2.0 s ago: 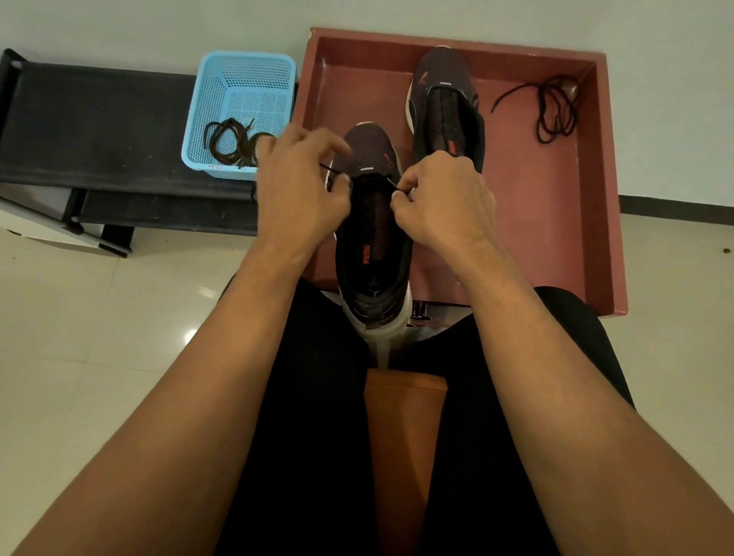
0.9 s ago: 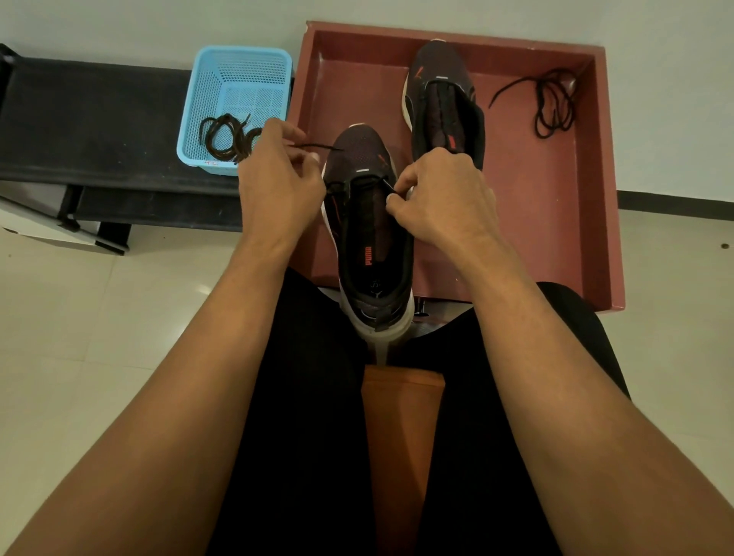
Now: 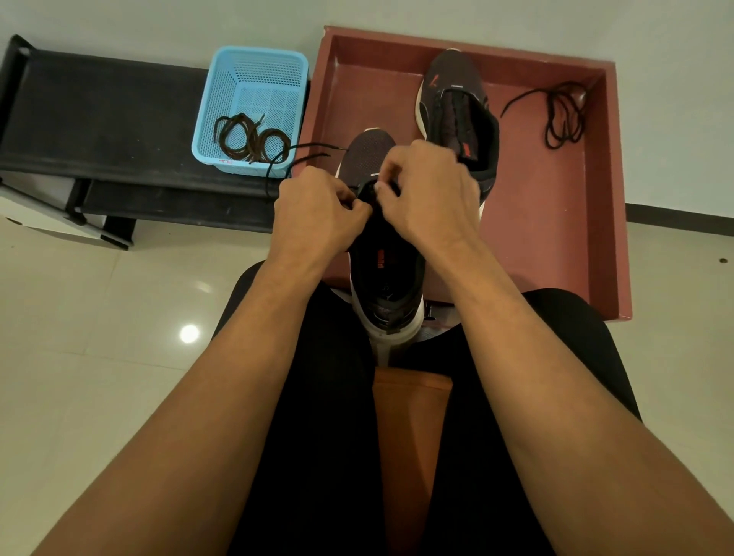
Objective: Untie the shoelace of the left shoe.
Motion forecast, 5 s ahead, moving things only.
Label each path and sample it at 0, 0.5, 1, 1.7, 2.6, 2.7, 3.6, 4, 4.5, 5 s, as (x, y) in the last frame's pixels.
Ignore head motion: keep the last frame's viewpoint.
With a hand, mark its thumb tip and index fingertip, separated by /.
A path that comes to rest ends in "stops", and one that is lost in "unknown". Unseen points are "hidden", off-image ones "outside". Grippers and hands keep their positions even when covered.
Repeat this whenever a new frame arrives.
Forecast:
black shoelace: (367, 187) (371, 184) (392, 171) (365, 188) (412, 170) (382, 182) (399, 186) (369, 174) (396, 185) (348, 172)
left hand: (361, 197)/(358, 203) (361, 197)/(358, 198) (357, 199)/(357, 203) (362, 199)/(362, 203) (363, 200)/(360, 197) (374, 198)/(371, 183) (392, 183)/(389, 173) (338, 166)/(337, 163) (381, 185)/(392, 172) (306, 150)/(305, 142)
right hand: (380, 178)/(383, 178) (376, 190)/(371, 166) (426, 147)/(421, 148) (378, 195)/(375, 190) (429, 149)/(439, 153) (390, 185)/(411, 183) (409, 195)/(410, 192) stops

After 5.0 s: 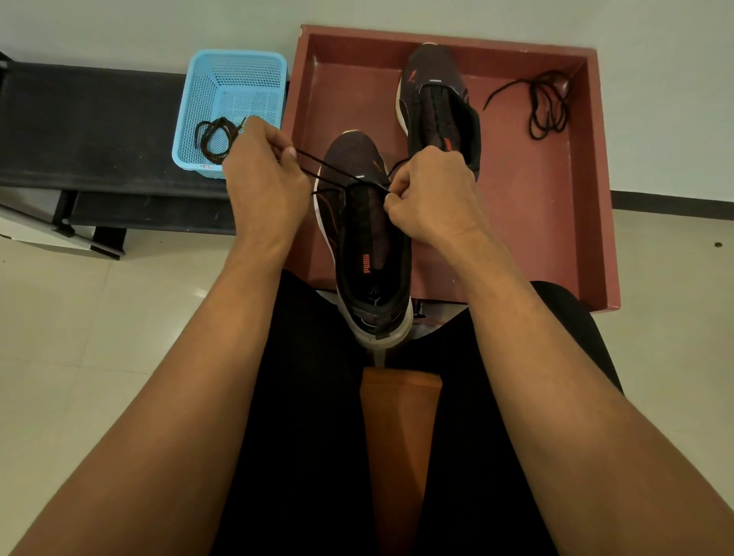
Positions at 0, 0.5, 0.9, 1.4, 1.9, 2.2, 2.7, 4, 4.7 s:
black shoelace: (327, 172) (375, 185) (343, 172) (377, 187) (372, 189) (371, 189) (340, 166) (339, 180) (348, 143)
left hand: (283, 152)/(281, 144) (359, 183)/(367, 169) (303, 158)/(303, 156) (359, 186)/(373, 165) (356, 181)/(363, 176) (351, 178)/(353, 177) (326, 172)/(332, 148) (346, 184)/(325, 176) (345, 207)/(332, 193)
right hand: (392, 197)/(391, 193) (390, 197)/(387, 193) (392, 199)/(387, 197) (390, 199)/(386, 197) (389, 199)/(386, 193) (389, 196)/(388, 194) (395, 197)/(390, 198) (359, 187)/(358, 170) (384, 148)/(383, 147)

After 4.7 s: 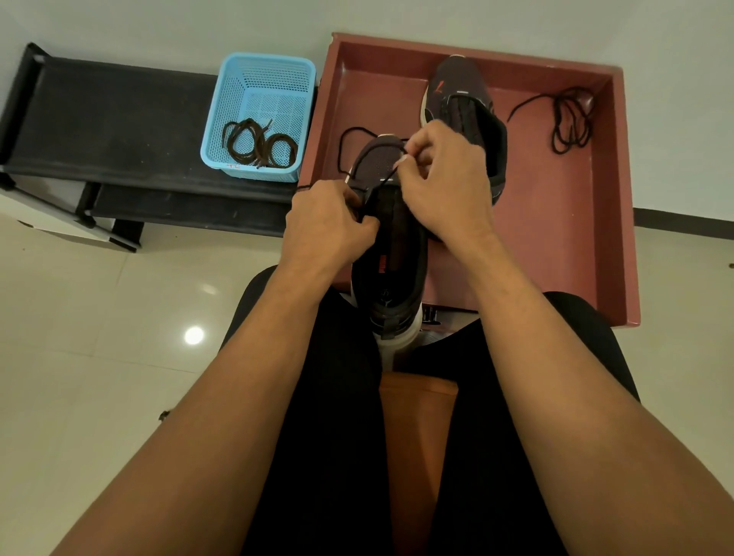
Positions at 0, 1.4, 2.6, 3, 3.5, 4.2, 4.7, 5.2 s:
black shoelace: (378, 149) (391, 164) (391, 171) (371, 178) (391, 174) (368, 180) (395, 170) (387, 158)
left hand: (370, 211)/(358, 197) (372, 211)/(365, 190) (372, 212)/(366, 189) (375, 211)/(369, 189) (371, 211)/(365, 190) (373, 211)/(369, 190) (367, 213)/(365, 194) (358, 178)/(348, 173)
right hand: (413, 156)/(412, 155) (445, 150)/(440, 155) (441, 156)/(437, 148) (384, 197)/(383, 186) (440, 166)/(438, 165) (388, 191)/(392, 188) (429, 183)/(435, 181) (418, 149)/(417, 152)

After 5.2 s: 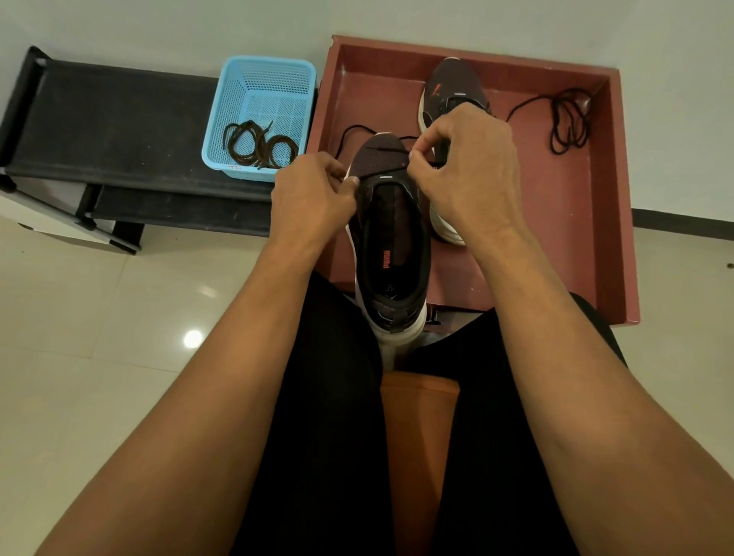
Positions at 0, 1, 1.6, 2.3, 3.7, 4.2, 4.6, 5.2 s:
black shoelace: (388, 158) (368, 149) (394, 136) (439, 92) (378, 71) (467, 72) (583, 136) (577, 162)
left hand: (358, 178)/(348, 173) (356, 166)/(352, 166) (385, 125)/(380, 126) (428, 150)/(399, 106) (360, 35)/(389, 37) (472, 47)/(480, 68) (583, 110)/(571, 125) (563, 168)/(571, 173)
right hand: (418, 149)/(417, 152) (402, 151)/(388, 140) (382, 151)/(375, 147) (421, 78)/(417, 64) (412, 120)/(414, 110) (500, 95)/(506, 89) (606, 135)/(606, 128) (603, 167)/(593, 175)

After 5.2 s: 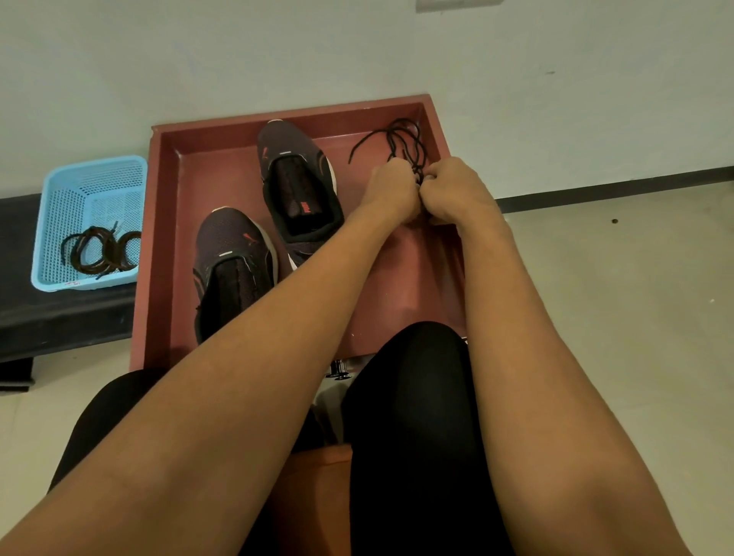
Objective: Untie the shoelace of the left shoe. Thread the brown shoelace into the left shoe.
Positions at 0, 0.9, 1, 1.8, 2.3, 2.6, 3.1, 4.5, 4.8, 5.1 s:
dark left sneaker with white sole: (235, 292) (235, 292) (235, 292) (235, 292) (235, 292) (235, 292) (235, 292) (235, 292) (235, 292) (199, 337)
brown shoelace: (92, 251) (92, 251) (92, 251) (92, 251) (99, 254) (91, 250) outside (293, 327) (296, 327) (307, 322)
left hand: (403, 194)/(405, 199) (240, 176)/(236, 156) (184, 197)/(178, 176) (48, 229)/(47, 210) (77, 229)/(47, 215) (64, 225)/(23, 208) outside (218, 219)/(207, 222) (211, 218)/(205, 228) (242, 266)/(232, 265)
right hand: (431, 186)/(425, 195) (266, 150)/(254, 149) (218, 169)/(210, 168) (71, 222)/(72, 208) (94, 226)/(86, 215) (79, 226)/(82, 218) outside (215, 232)/(214, 223) (220, 223)/(212, 217) (246, 230)/(240, 233)

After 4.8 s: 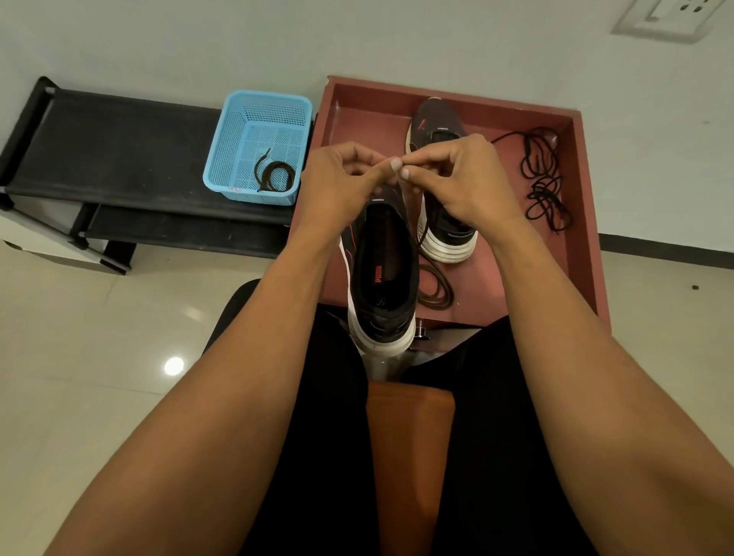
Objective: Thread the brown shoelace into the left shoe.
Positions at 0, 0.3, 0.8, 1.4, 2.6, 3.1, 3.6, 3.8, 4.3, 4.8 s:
brown shoelace: (432, 277) (433, 278) (433, 280) (433, 279) (432, 280) (434, 278) (435, 279) (434, 281) (428, 296) (428, 297)
left hand: (400, 164)/(386, 172) (393, 214)/(388, 210) (389, 215)/(389, 210) (389, 206)/(385, 201) (392, 210)/(374, 207) (378, 197)/(374, 204) (379, 217)/(351, 210) (371, 215)/(354, 210) (363, 215)/(359, 199) (356, 219)/(360, 202)
right hand: (405, 170)/(398, 164) (411, 184)/(404, 185) (412, 197)/(404, 205) (406, 200)/(403, 191) (412, 226)/(403, 198) (390, 204)/(380, 189) (377, 202)/(376, 195) (376, 209)/(373, 207) stops

